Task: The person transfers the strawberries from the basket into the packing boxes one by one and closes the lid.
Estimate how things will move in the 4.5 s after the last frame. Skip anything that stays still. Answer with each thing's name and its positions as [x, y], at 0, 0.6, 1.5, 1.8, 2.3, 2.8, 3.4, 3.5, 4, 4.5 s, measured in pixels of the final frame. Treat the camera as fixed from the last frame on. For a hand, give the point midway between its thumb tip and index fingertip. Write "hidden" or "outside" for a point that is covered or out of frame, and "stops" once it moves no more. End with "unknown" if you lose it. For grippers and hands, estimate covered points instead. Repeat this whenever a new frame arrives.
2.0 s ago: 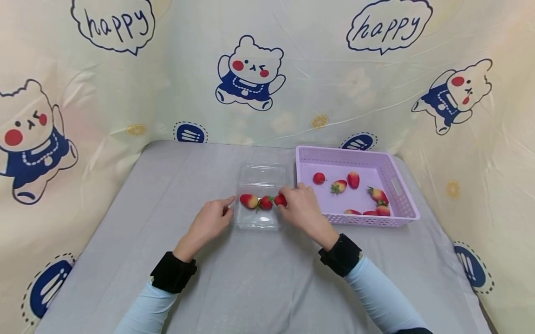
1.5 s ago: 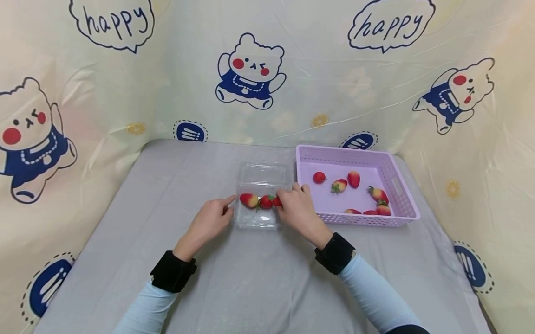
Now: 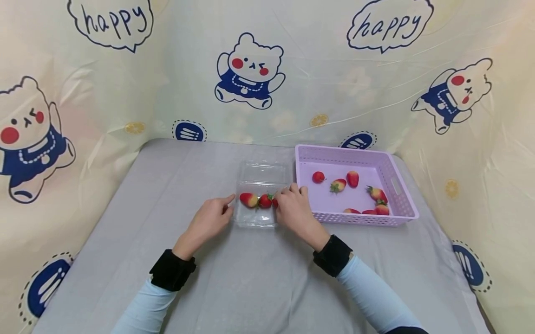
right hand: [273, 205] [269, 206] [269, 202] [270, 197] [277, 187] [288, 174] [304, 169] [307, 169] [318, 173] [323, 176]

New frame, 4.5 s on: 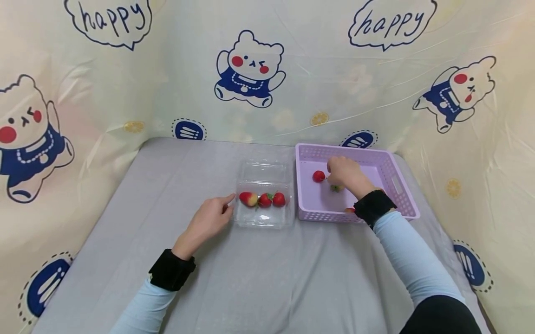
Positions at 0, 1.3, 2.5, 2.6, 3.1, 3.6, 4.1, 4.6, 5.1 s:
right hand: [323, 176] [331, 186] [327, 183] [327, 184] [328, 185] [328, 185] [327, 185] [325, 183] [325, 181]

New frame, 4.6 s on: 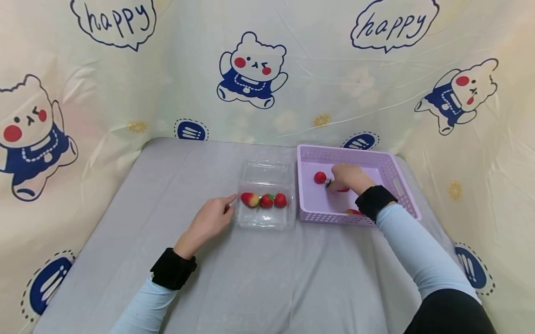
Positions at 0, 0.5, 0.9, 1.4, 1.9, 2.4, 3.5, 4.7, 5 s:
red and yellow strawberry: [337, 186] [335, 182] [331, 181] [326, 181] [322, 182] [313, 183] [291, 191] [276, 206] [273, 208]
right hand: [326, 184] [326, 182] [322, 184] [317, 184] [313, 184] [305, 185] [282, 194] [268, 210] [268, 211]

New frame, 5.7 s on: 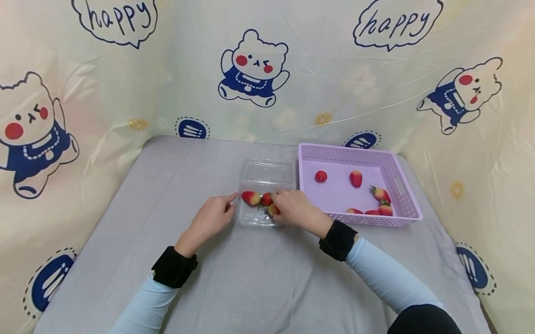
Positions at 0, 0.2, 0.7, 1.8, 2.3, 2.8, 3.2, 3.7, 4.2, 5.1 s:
right hand: [267, 211] [266, 212] [267, 212] [266, 211] [267, 209] [270, 198] [279, 187] [290, 177] [305, 172] [312, 176]

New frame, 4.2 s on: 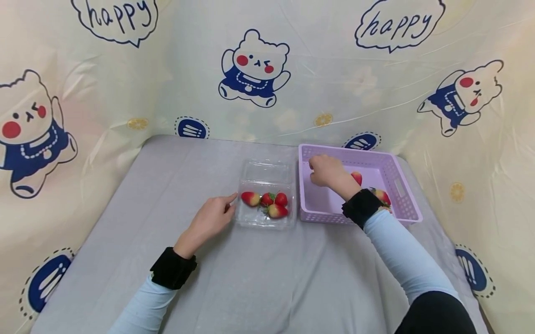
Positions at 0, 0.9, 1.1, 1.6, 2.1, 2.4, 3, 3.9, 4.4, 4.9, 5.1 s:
right hand: [305, 172] [312, 177] [314, 179] [310, 180] [312, 182] [311, 183] [312, 183] [309, 182] stops

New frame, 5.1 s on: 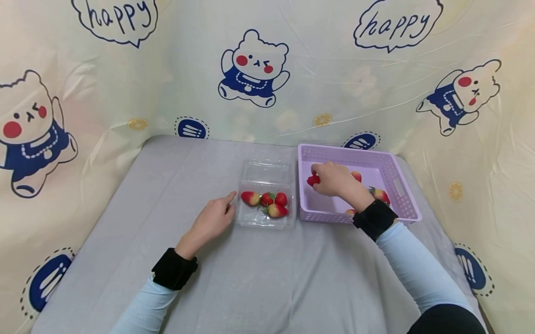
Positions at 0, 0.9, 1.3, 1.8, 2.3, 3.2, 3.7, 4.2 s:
deep red strawberry: [313, 180] [303, 179] [290, 185] [279, 192] [269, 197] [255, 208] stops
right hand: [305, 183] [293, 182] [282, 188] [271, 193] [265, 198] [247, 210] stops

